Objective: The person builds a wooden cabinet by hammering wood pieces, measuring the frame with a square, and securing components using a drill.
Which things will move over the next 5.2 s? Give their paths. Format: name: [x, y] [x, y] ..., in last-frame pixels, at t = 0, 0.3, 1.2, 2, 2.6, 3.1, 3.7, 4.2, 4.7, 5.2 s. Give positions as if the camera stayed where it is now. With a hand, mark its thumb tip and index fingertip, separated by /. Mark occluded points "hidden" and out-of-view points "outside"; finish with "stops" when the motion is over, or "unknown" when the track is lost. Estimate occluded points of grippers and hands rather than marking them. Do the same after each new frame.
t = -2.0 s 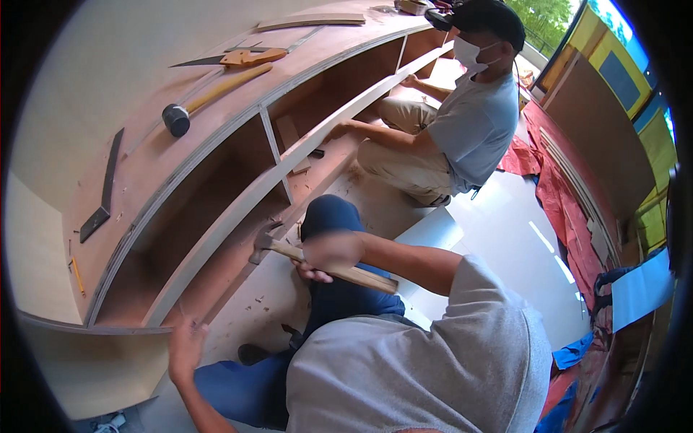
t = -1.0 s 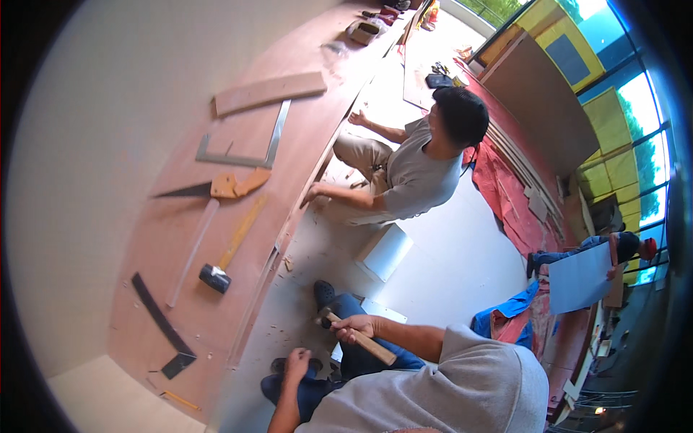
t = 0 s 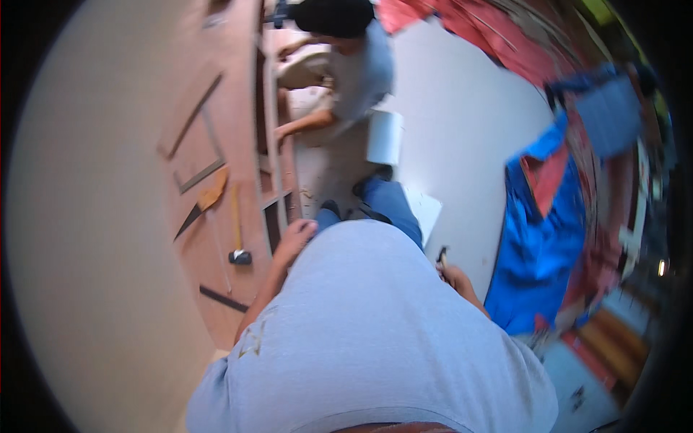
claw hammer with wooden handle: [444, 268] [443, 267] hidden hidden outside outside outside outside outside outside
left hand: [318, 224]/[318, 224] [318, 176]/[318, 181] [459, 70]/[451, 77] [450, 8]/[444, 15] [443, 6]/[438, 13] outside outside outside outside outside
right hand: [438, 269]/[441, 274] [433, 258]/[434, 266] [497, 163]/[501, 168] [516, 68]/[520, 72] [497, 2]/[501, 4] outside outside outside outside outside

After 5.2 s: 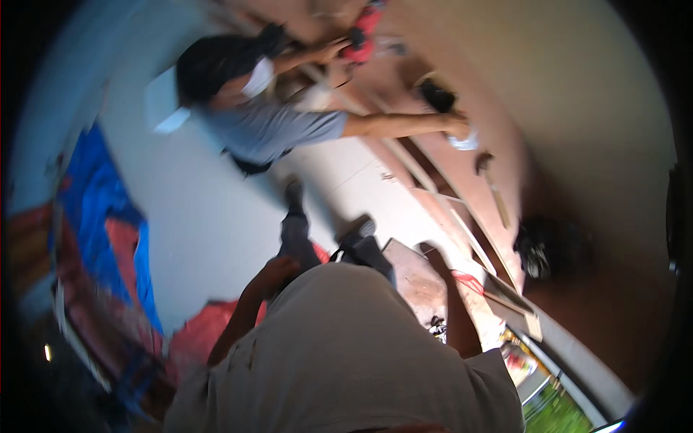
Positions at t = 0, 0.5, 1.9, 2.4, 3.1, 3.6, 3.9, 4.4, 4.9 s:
silver metal square with bent end: outside outside outside outside outside [300, 13] [314, 130] [326, 117] [319, 109]
left hand: [298, 270]/[297, 274] [260, 239]/[267, 238] [260, 220]/[264, 220] [274, 209]/[278, 209] [275, 236]/[277, 229] [221, 262]/[230, 261] [256, 245]/[262, 242] [342, 144]/[326, 126] [326, 101]/[322, 90]
right hand: [446, 250]/[445, 247] [403, 246]/[398, 246] outside outside outside unknown

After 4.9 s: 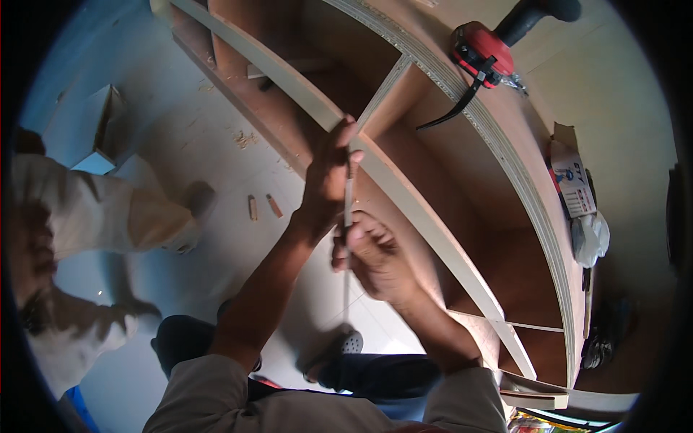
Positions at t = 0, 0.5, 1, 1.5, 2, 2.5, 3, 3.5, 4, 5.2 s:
silver metal square with bent end: [350, 173] [357, 161] [440, 187] [470, 151] [460, 124] [475, 117] [476, 114] [459, 138] [345, 212] [448, 141]
left hand: [357, 157]/[357, 126] [317, 124]/[316, 113] [392, 137]/[391, 149] [438, 106]/[434, 117] [385, 137]/[361, 105] [351, 168]/[335, 150] [350, 164]/[343, 153] [358, 192]/[349, 179] [297, 225]/[284, 232] [376, 169]/[366, 157]
right hand: [361, 227]/[341, 232] [276, 183]/[280, 191] [457, 245]/[447, 248] [510, 207]/[495, 206] [512, 184]/[494, 187] [515, 184]/[496, 182] [517, 182]/[498, 182] [503, 199]/[486, 203] [371, 245]/[365, 249] [497, 192]/[478, 199]

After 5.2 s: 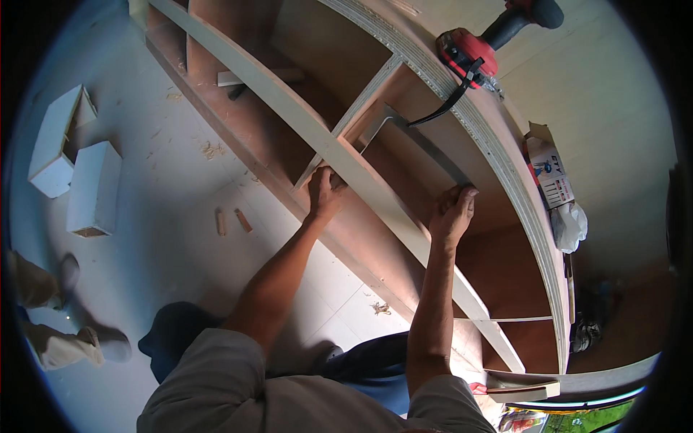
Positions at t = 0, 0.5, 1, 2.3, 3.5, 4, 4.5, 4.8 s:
silver metal square with bent end: [424, 144] [450, 115] [457, 119] [457, 120] [457, 110] [460, 109] [454, 116] [454, 116]
left hand: [349, 176]/[339, 164] [325, 180]/[304, 166] [421, 128]/[418, 115] [447, 91]/[442, 99] [442, 88]/[448, 90] [448, 89]/[450, 93] [447, 90]/[447, 95] [447, 91]/[444, 100]
right hand: [477, 190]/[458, 199] [501, 180]/[478, 181] [502, 181]/[482, 181] [506, 181]/[490, 185] [504, 176]/[492, 181] [504, 176]/[492, 180] [500, 174]/[487, 177] [501, 178]/[488, 182]

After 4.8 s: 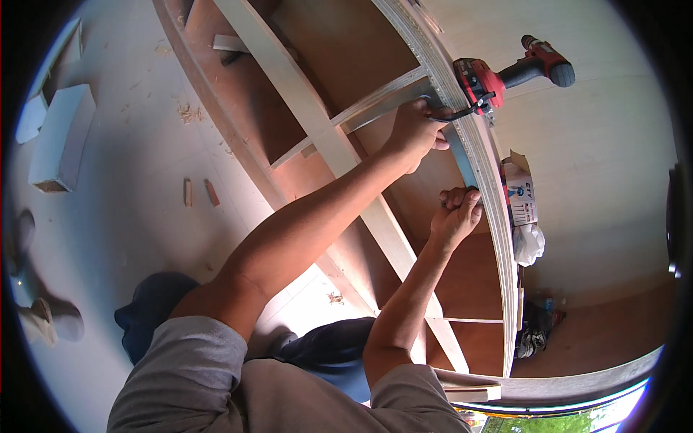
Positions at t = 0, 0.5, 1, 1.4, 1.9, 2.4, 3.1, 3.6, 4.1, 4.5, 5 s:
silver metal square with bent end: [453, 134] [454, 133] [450, 135] [457, 130] [448, 129] [444, 131] [442, 130] [444, 135] [447, 140] [448, 135] [441, 123]
left hand: [454, 112]/[447, 119] [454, 109]/[447, 115] [448, 115]/[445, 116] [423, 139]/[415, 146] [311, 157]/[307, 155] [425, 101]/[489, 93] [455, 127]/[453, 126] [463, 137]/[458, 139] [463, 134]/[459, 138] [465, 136]/[460, 135] [459, 129]/[450, 124]
right hand: [480, 195]/[467, 197] [480, 196]/[470, 192] [473, 193]/[465, 191] [480, 184]/[462, 195] [472, 182]/[461, 193] [466, 179]/[456, 193] [469, 187]/[459, 193] [477, 199]/[467, 191] [475, 196]/[466, 192] [457, 223]/[451, 220] [330, 202]/[322, 199]

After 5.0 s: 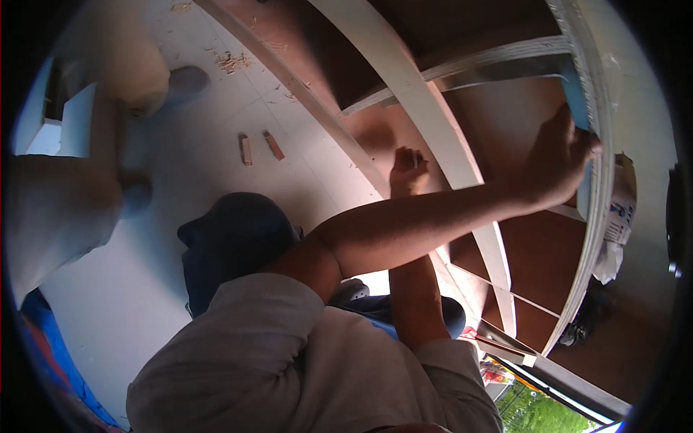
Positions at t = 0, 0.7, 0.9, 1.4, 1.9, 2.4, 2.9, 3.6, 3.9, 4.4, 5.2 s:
silver metal square with bent end: [578, 119] [594, 124] [587, 127] [583, 139] [584, 137] [576, 129] [575, 126] [581, 130] [579, 132] [581, 120] [569, 113]
left hand: [599, 140]/[588, 124] [602, 159]/[594, 135] [609, 162]/[602, 142] [601, 156]/[594, 145] [604, 156]/[594, 150] [604, 150]/[591, 138] [599, 142]/[588, 141] [596, 135]/[586, 127] [499, 105]/[486, 88] [408, 101]/[386, 77] [405, 102]/[387, 81]
right hand: [421, 152]/[411, 148] [415, 122]/[409, 124] [374, 128]/[380, 117] [361, 116]/[362, 116] [553, 264]/[541, 255] [587, 219]/[577, 202] [587, 213]/[580, 203] [591, 214]/[578, 209] [590, 212]/[577, 211] [590, 201]/[582, 202] [583, 195]/[570, 210]

